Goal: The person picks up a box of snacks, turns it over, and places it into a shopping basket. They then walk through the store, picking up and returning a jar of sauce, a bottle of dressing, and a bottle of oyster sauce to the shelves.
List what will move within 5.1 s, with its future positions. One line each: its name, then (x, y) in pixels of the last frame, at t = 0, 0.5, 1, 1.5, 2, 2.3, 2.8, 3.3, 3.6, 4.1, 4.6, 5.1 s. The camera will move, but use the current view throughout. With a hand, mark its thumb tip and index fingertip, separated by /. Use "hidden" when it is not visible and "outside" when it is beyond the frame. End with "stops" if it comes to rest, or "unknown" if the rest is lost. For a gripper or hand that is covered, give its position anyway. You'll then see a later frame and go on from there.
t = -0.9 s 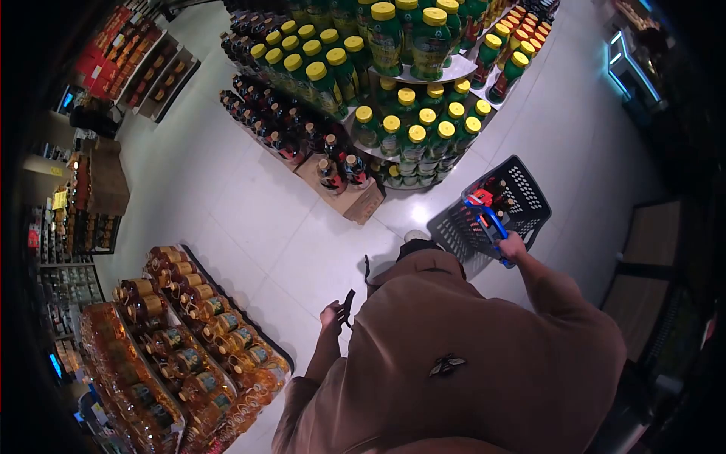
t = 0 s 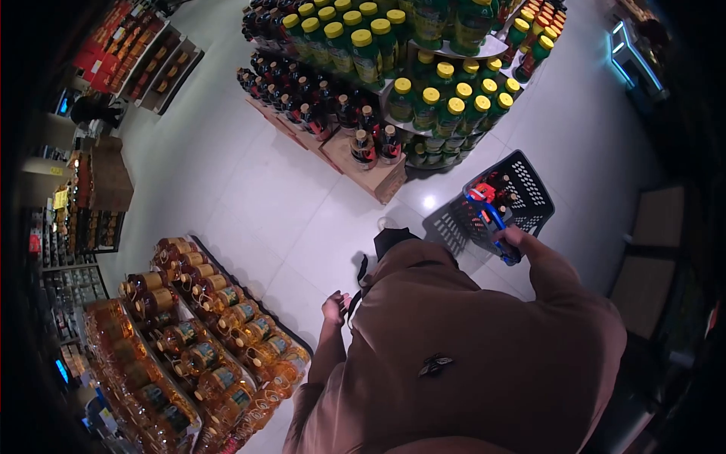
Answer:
dark plastic shopping basket with blue handle: (503, 205) (491, 199) (478, 211) (434, 235) (423, 245) (440, 247) (467, 245) (492, 235) (489, 230) (487, 225) (490, 220) (489, 219)
left hand: (338, 297)/(340, 291) (308, 277)/(310, 275) (288, 219)/(292, 216) (268, 267)/(273, 264) (264, 264)/(269, 260) (272, 253)/(276, 249) (347, 221)/(355, 215) (423, 254)/(431, 251) (426, 249)/(428, 246) (425, 247)/(426, 245) (429, 243)/(429, 243) (429, 241)/(430, 241)
right hand: (496, 238)/(502, 241) (469, 255)/(477, 257) (439, 260)/(448, 266) (409, 260)/(418, 265) (391, 263)/(404, 268) (397, 266)/(403, 270) (414, 262)/(414, 262) (438, 259)/(437, 262) (452, 260)/(450, 264) (450, 256)/(447, 261) (457, 249)/(454, 253) (457, 249)/(454, 253)

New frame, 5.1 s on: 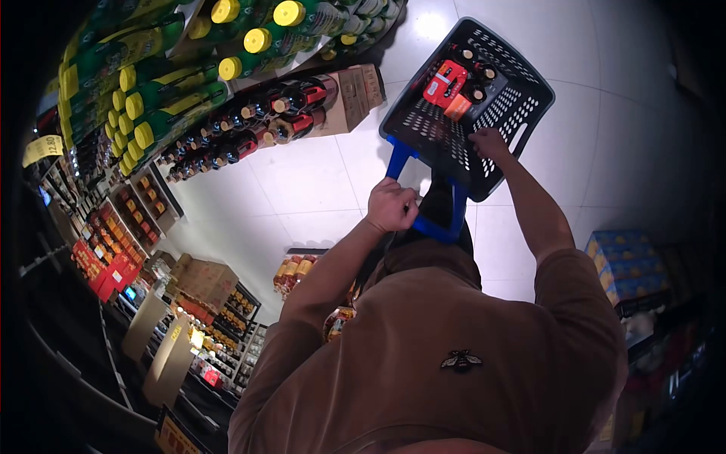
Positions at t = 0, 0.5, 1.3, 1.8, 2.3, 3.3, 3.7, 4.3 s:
dark plastic shopping basket with blue handle: (467, 104) (458, 106) (435, 143) (399, 207) (364, 238) (287, 239) (275, 230) (303, 236)
left hand: (412, 201)/(412, 200) (408, 203)/(407, 203) (406, 210)/(404, 209) (339, 246)/(339, 234) (306, 294)/(309, 294) (233, 256)/(238, 252) (215, 231)/(218, 225) (256, 269)/(259, 265)
right hand: (470, 136)/(472, 140) (464, 141)/(469, 148) (453, 167)/(456, 173) (414, 238)/(417, 250) (374, 253)/(376, 267) (276, 256)/(287, 260) (262, 250)/(271, 248) (265, 256)/(267, 247)

